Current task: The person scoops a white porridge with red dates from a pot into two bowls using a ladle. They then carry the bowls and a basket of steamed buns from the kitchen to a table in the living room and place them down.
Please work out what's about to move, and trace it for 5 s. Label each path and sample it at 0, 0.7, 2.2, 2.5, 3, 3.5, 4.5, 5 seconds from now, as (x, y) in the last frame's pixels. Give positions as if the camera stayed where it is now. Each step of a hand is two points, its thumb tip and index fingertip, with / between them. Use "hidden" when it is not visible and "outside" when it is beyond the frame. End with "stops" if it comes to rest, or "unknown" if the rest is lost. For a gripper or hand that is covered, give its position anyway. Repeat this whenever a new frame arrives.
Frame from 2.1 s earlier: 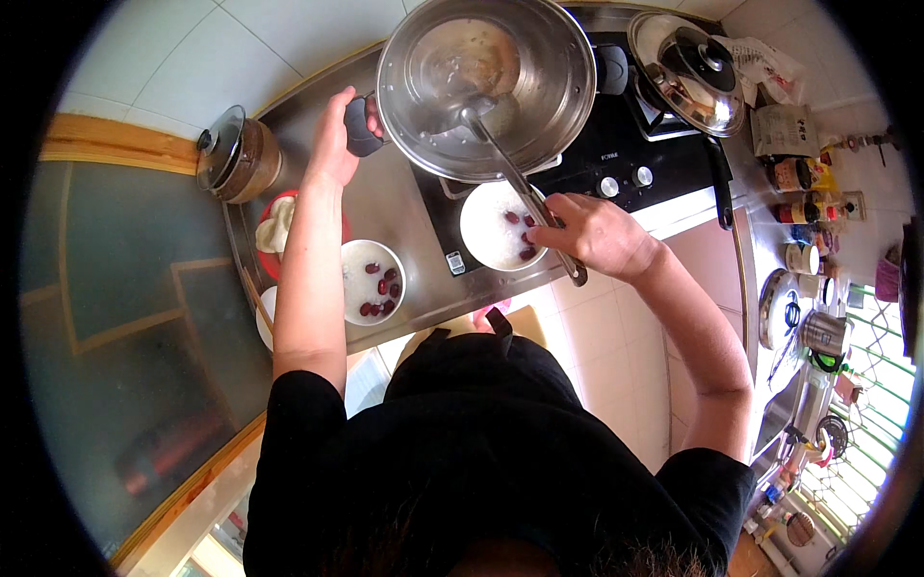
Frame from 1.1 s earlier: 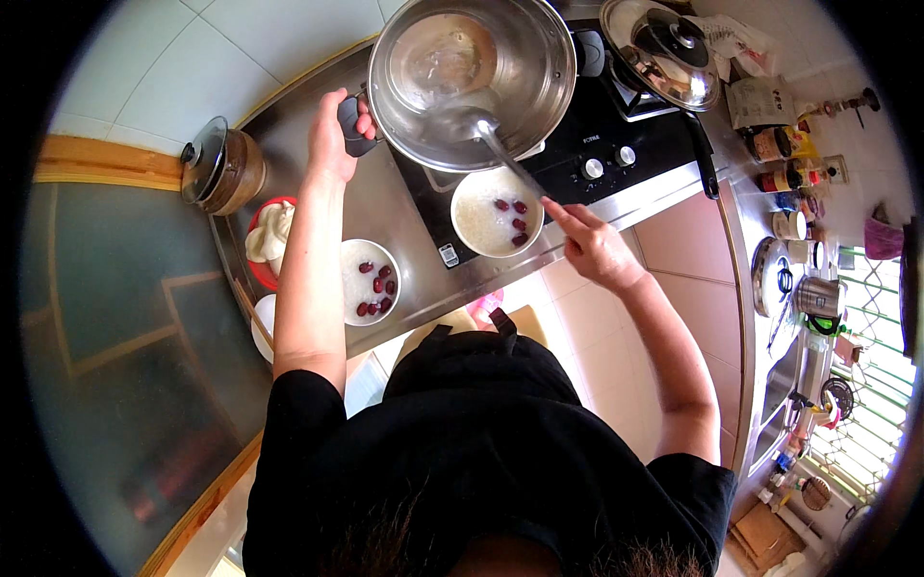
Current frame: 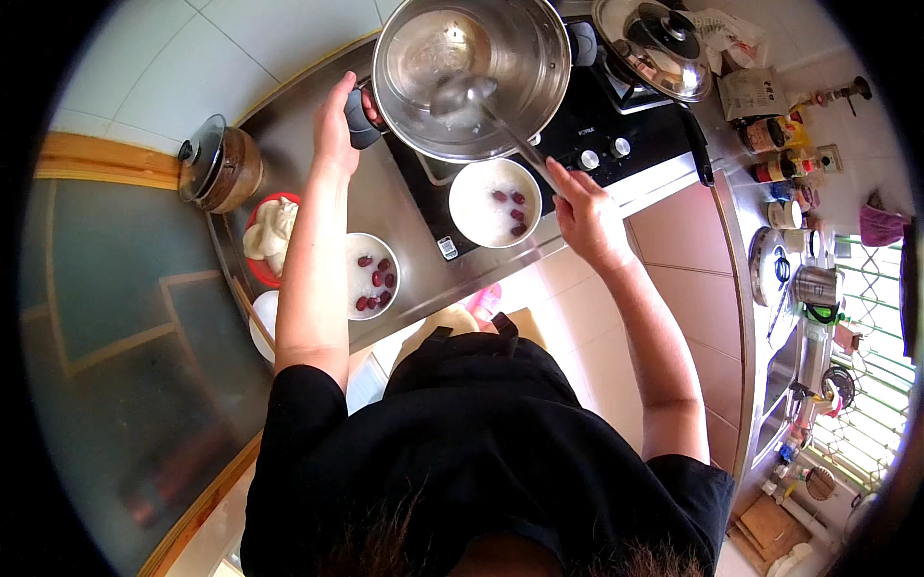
stainless steel pot with black handles: (471, 72) (477, 79) (454, 110) (430, 99) (433, 94) (457, 96) (445, 91) (445, 92)
steel ladle: (500, 127) (531, 104) (530, 209) (552, 231) (529, 251) (516, 131) (564, 232) (556, 253)
left hand: (348, 75)/(362, 101) (364, 84)/(373, 107) (339, 116)/(353, 134) (321, 109)/(334, 125) (317, 107)/(331, 124) (335, 118)/(352, 134) (325, 115)/(344, 128) (315, 114)/(335, 128)
right hand: (560, 196)/(552, 158) (567, 192)/(571, 153) (596, 279)/(586, 289) (592, 319)/(582, 294) (578, 344)/(586, 308) (528, 196)/(532, 164) (613, 326)/(599, 290) (602, 349)/(608, 305)

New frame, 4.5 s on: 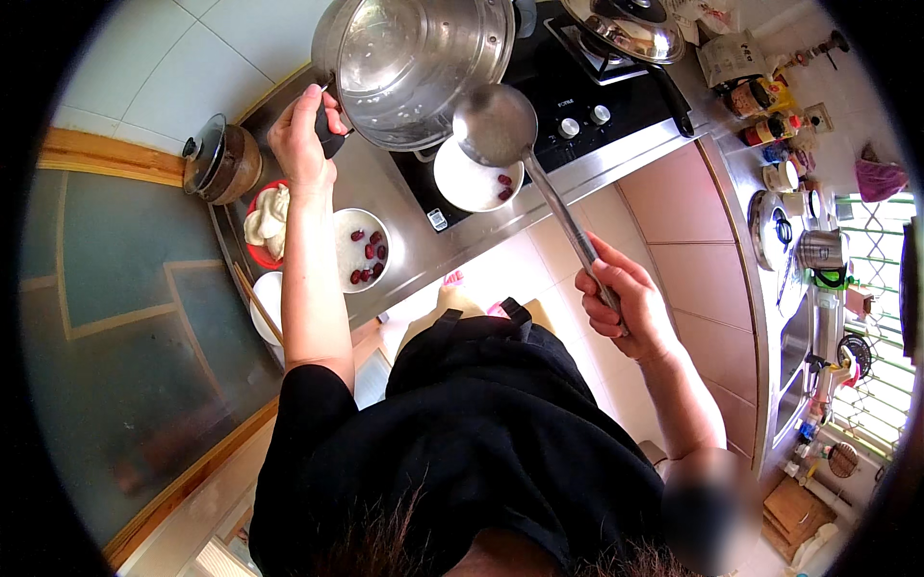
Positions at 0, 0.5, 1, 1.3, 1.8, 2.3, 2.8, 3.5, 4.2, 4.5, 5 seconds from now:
stainless steel pot with black handles: (416, 62) (416, 62) (423, 56) (414, 54) (412, 48) (421, 52) (431, 58) (436, 78) (444, 79) (433, 80) (428, 81)
steel ladle: (540, 179) (536, 204) (432, 108) (458, 129) (457, 134) (449, 117) (471, 99) (532, 184) (500, 156) (535, 184) (534, 192)
left hand: (311, 89)/(329, 101) (303, 89)/(321, 101) (280, 97)/(306, 106) (270, 96)/(294, 105) (264, 93)/(290, 102) (279, 88)/(304, 96) (296, 87)/(319, 100) (338, 104)/(352, 112) (341, 106)/(356, 116) (339, 108)/(353, 116) (332, 97)/(346, 105)
right hand: (600, 267)/(583, 237) (594, 299)/(595, 253) (505, 182)/(494, 144) (539, 207)/(528, 164) (543, 218)/(531, 170) (525, 198)/(513, 154) (540, 193)/(534, 151) (603, 282)/(597, 241) (572, 239)/(560, 198) (623, 277)/(613, 231) (615, 295)/(612, 250)

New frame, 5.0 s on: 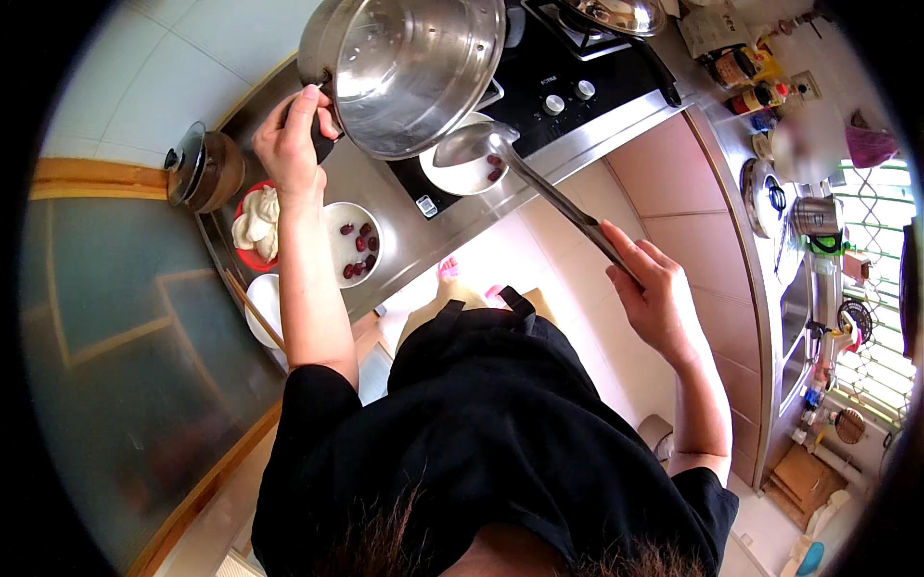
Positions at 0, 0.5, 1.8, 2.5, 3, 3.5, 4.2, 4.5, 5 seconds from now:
stainless steel pot with black handles: (406, 66) (410, 70) (841, 367) (828, 306) (818, 305) (838, 325) (783, 308) (775, 303) (788, 304)
steel ladle: (523, 170) (575, 181) (799, 354) (807, 323) (806, 323) (820, 343) (760, 332) (766, 287) (781, 289)
steel wool scrubber: hidden hidden hidden (787, 313) (797, 314) (834, 327) (787, 321) (786, 311) (800, 311)
left hand: (308, 91)/(323, 99) (251, 101)/(271, 108) (844, 308)/(835, 314) (838, 294)/(832, 299) (837, 305)/(830, 308) (837, 289)/(831, 298) (791, 263)/(783, 257) (784, 263)/(777, 257) (787, 269)/(784, 263)
right hand: (613, 270)/(607, 223) (626, 276)/(628, 235) (791, 388)/(782, 382) (766, 319)/(764, 317) (776, 312)/(778, 310) (808, 327)/(803, 323) (785, 356)/(781, 357) (777, 349)/(775, 349) (813, 336)/(816, 334)

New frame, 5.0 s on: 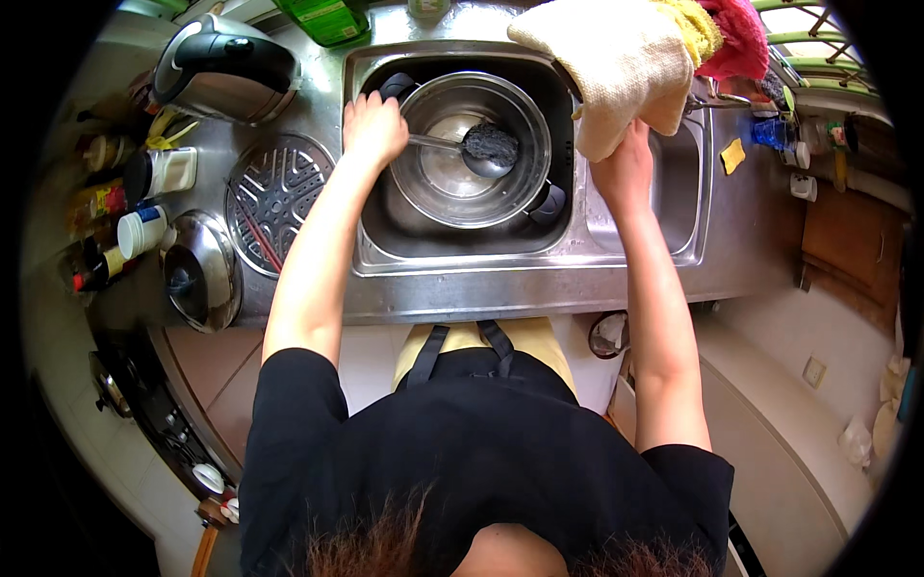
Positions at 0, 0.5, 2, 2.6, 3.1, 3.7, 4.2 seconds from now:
steel ladle: (437, 143) (453, 199) (525, 187) (528, 172) (500, 183) (509, 186) (509, 230)
steel wool scrubber: (489, 144) (485, 167) (462, 187) stops
left hand: (396, 117)/(389, 109) (427, 223)/(425, 210) (432, 283)/(428, 263) (444, 279)/(438, 256) (443, 287)/(436, 264) (442, 284)/(434, 261) (426, 277)/(418, 255)
right hand: (596, 128)/(605, 111) (509, 218)/(504, 215) (551, 215)/(558, 214) (555, 203)/(559, 181) (525, 179)/(524, 189) (536, 185)/(533, 177) (550, 203)/(555, 211)

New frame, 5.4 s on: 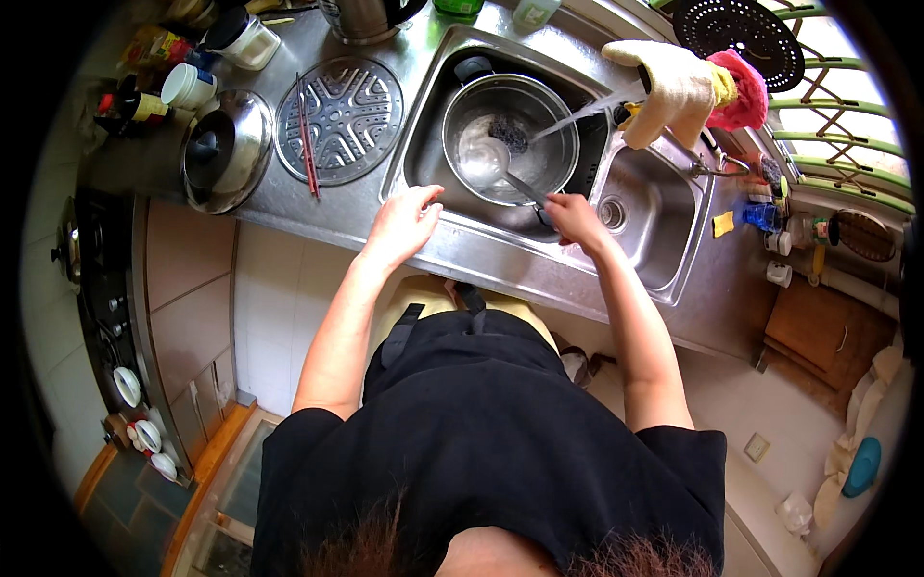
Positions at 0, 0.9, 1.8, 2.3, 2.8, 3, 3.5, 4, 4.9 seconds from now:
steel ladle: (515, 182) (528, 162) (539, 184) (522, 170) (522, 162) stops
pair of dark red chopsticks: (306, 138) (306, 138) (306, 138) (306, 138) (306, 138) (306, 138) (306, 138) (361, 139) (290, 250)
left hand: (438, 209)/(440, 192) (468, 256)/(462, 235) (463, 266)/(455, 244) (471, 257)/(465, 235) (433, 245)/(426, 225) (383, 219)/(373, 202) (326, 174)/(303, 159) (359, 189)/(367, 175) (320, 322)/(324, 296)
right hand: (549, 204)/(547, 200) (568, 194)/(561, 172) (599, 218)/(590, 197) (563, 185)/(560, 182) (629, 132)/(626, 139) (638, 133)/(636, 134) (640, 152)/(633, 145) (628, 158)/(617, 152) (357, 253)/(343, 248)

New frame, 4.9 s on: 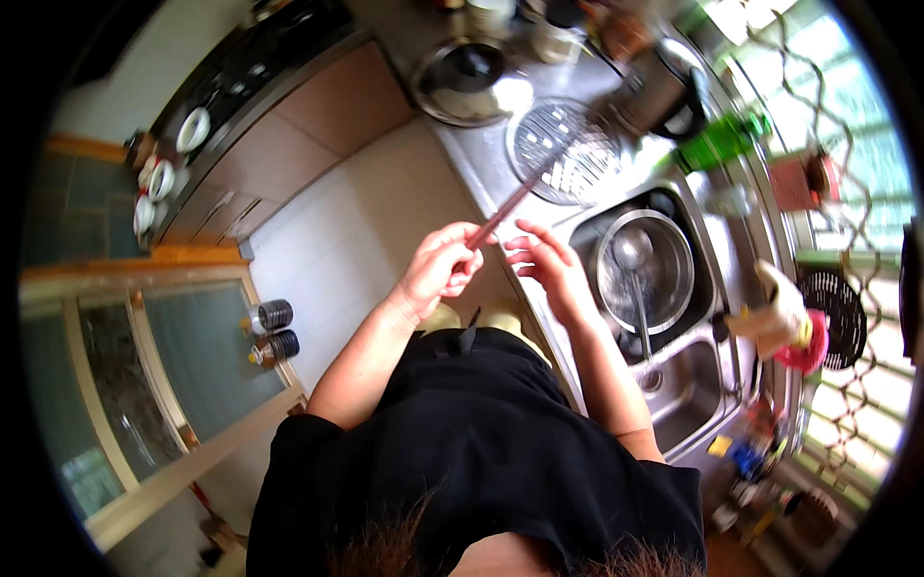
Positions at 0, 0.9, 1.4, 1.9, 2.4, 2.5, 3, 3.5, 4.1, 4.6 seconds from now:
pair of dark red chopsticks: (523, 190) (182, 162) (196, 115) (196, 118) (205, 120) (202, 119) (154, 154) (140, 273) (205, 453) (236, 542)
white bowl of porridge with red dates: (193, 130) (193, 130) (193, 130) (193, 130) (205, 122) (201, 122) (155, 156) (144, 279) (216, 455) (247, 543)
left hand: (470, 253)/(491, 240) (209, 205)/(222, 193) (182, 176)/(190, 170) (199, 147)/(210, 148) (199, 146)/(217, 141) (195, 146)/(213, 139) (156, 183)/(168, 177) (156, 302)/(166, 302) (235, 476)/(243, 467) (268, 559)/(271, 549)
right hand: (535, 240)/(520, 228) (208, 172)/(208, 163) (216, 107)/(213, 102) (214, 98)/(215, 95) (219, 100)/(228, 101) (218, 100)/(225, 101) (164, 127)/(176, 126) (137, 251)/(151, 242) (196, 432)/(210, 436) (227, 530)/(236, 526)

